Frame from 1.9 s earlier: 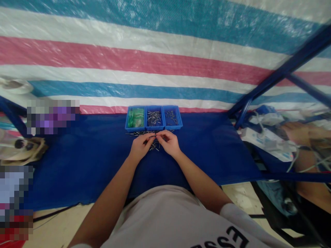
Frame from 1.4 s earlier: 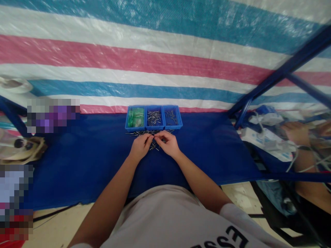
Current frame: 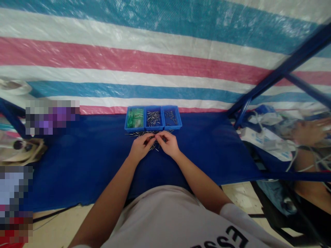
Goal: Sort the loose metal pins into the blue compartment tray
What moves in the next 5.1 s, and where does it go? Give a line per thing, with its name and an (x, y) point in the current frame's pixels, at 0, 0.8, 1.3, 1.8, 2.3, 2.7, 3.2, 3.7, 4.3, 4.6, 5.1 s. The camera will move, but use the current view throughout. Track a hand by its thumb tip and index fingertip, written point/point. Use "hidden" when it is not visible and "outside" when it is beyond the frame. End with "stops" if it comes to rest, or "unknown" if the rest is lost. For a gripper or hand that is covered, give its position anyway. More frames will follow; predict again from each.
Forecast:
small metal pin: (155, 136) (154, 136) (156, 137) (153, 136) (155, 137) (154, 136) (154, 136) (154, 136) (155, 135) (156, 135) (162, 130)
right hand: (156, 136)/(156, 136) (155, 138)/(154, 138) (156, 136)/(157, 139) (154, 139)/(153, 136) (156, 137)/(156, 138) (155, 138)/(153, 136) (156, 137)/(154, 136) (155, 137)/(154, 136) (157, 136)/(156, 135) (158, 137)/(156, 135) (164, 129)/(162, 133)

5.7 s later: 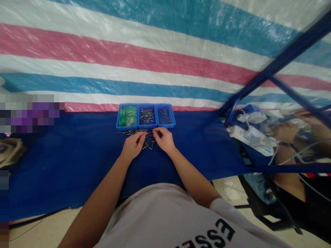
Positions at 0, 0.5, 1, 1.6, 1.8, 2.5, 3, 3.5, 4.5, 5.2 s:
right hand: (154, 132)/(153, 131) (146, 146)/(146, 142) (149, 136)/(147, 134) (149, 135)/(150, 130) (148, 136)/(149, 130) (150, 134)/(149, 131) (151, 133)/(149, 134) stops

